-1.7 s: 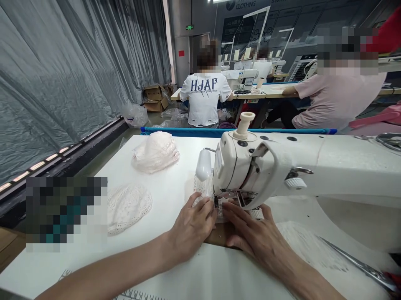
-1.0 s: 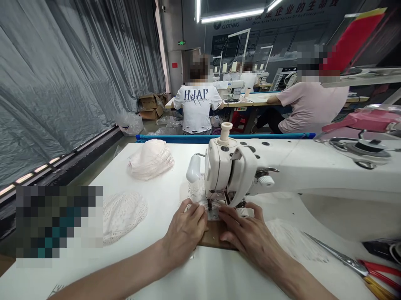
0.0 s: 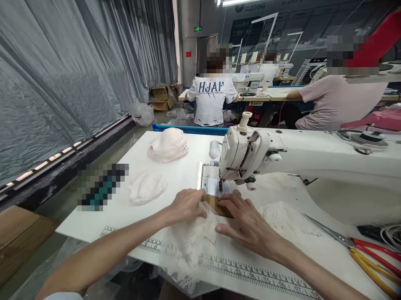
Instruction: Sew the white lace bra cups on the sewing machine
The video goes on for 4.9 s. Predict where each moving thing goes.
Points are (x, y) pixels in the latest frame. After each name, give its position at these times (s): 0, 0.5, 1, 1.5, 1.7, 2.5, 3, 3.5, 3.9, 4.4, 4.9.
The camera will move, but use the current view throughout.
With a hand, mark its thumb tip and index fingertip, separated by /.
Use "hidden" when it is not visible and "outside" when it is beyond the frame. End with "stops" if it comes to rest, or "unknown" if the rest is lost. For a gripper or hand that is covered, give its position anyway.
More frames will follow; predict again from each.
white lace bra cup with mesh lining: (193, 235) (202, 298) outside outside outside outside outside outside outside outside outside
left hand: (206, 212)/(203, 201) outside/(203, 267) outside outside outside outside outside outside outside outside outside
right hand: (215, 221)/(217, 209) outside/(211, 280) outside outside outside outside outside outside outside outside outside

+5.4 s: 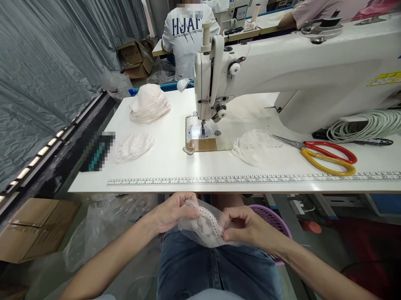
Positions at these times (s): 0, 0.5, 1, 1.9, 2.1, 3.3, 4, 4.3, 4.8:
white lace bra cup with mesh lining: (206, 225) (207, 231) (213, 239) (210, 236) (212, 235) (234, 279) (205, 216) (188, 180) (189, 151)
left hand: (203, 213)/(193, 210) (202, 220)/(193, 215) (213, 241)/(207, 222) (211, 235)/(207, 227) (208, 228)/(206, 229) (229, 274)/(227, 260) (206, 204)/(206, 200) (195, 160)/(193, 160) (196, 131)/(199, 133)
right hand: (225, 238)/(221, 234) (224, 241)/(222, 242) (221, 242)/(222, 246) (224, 239)/(227, 245) (224, 239)/(223, 243) (233, 247)/(222, 240) (227, 211)/(214, 215) (219, 177)/(205, 180) (209, 140)/(204, 149)

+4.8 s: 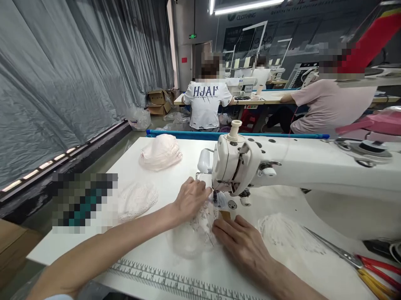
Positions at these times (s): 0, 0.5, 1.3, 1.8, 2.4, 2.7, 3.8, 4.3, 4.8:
white lace bra cup with mesh lining: (194, 229) (205, 216) (205, 194) (203, 191) (192, 239) (192, 272) outside outside outside
right hand: (224, 227)/(215, 232) (228, 216)/(217, 217) (225, 216)/(218, 216) (223, 217)/(219, 216) (213, 229)/(215, 214) (211, 244)/(213, 227) outside outside outside

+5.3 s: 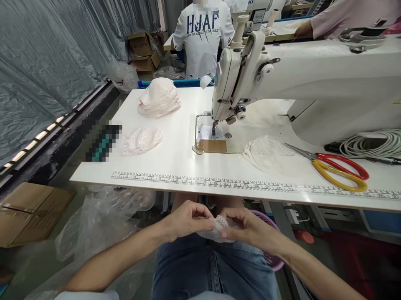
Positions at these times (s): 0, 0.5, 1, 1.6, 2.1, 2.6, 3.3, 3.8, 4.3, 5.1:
white lace bra cup with mesh lining: (219, 228) (221, 227) (219, 229) (216, 228) (216, 227) (217, 227) (197, 159) (202, 153) (208, 144) (206, 131)
left hand: (217, 225)/(216, 227) (217, 221)/(212, 223) (220, 224)/(217, 227) (223, 226)/(218, 227) (222, 227)/(218, 227) (222, 228)/(219, 226) (210, 141)/(206, 143) (214, 139)/(211, 140) (210, 139)/(211, 142) (207, 138)/(205, 146)
right hand: (221, 233)/(226, 234) (225, 232)/(228, 234) (222, 231)/(225, 232) (221, 221)/(218, 223) (221, 219)/(221, 226) (220, 217)/(221, 224) (228, 146)/(225, 152) (229, 144)/(216, 144) (221, 148)/(216, 143) (220, 150)/(217, 140)

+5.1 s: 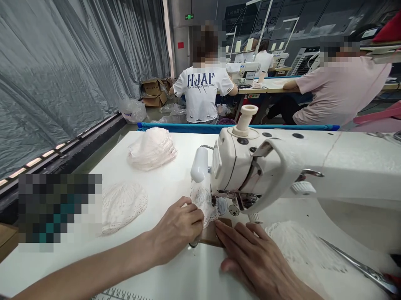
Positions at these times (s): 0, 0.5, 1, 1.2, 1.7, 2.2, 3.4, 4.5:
white lace bra cup with mesh lining: (200, 208) (202, 205) (195, 194) (188, 195) (152, 248) hidden outside (180, 233)
left hand: (202, 222)/(198, 233) (203, 223)/(199, 234) (202, 212)/(202, 213) (206, 235)/(205, 218) (144, 291)/(141, 272) unknown
right hand: (220, 260)/(215, 229) (219, 261)/(214, 230) (220, 250)/(213, 223) (221, 249)/(214, 226) outside/(143, 299) unknown

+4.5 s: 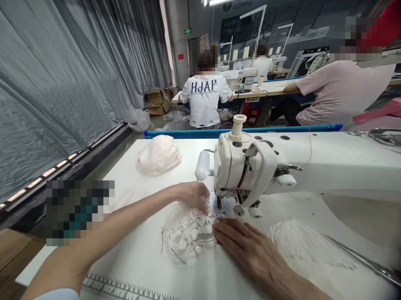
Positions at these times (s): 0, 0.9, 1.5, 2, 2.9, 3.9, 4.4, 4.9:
white lace bra cup with mesh lining: (188, 232) (188, 214) (188, 205) (191, 197) (190, 197) (187, 209) (204, 246) outside
left hand: (210, 214)/(205, 206) (216, 222)/(216, 222) (216, 211)/(215, 213) (218, 205)/(215, 207) (214, 211)/(218, 217) (204, 233)/(214, 225) unknown
right hand: (230, 240)/(213, 234) (238, 239)/(224, 238) (236, 232)/(221, 226) (239, 228)/(221, 218) (238, 232)/(221, 222) outside outside (319, 267)/(317, 272)

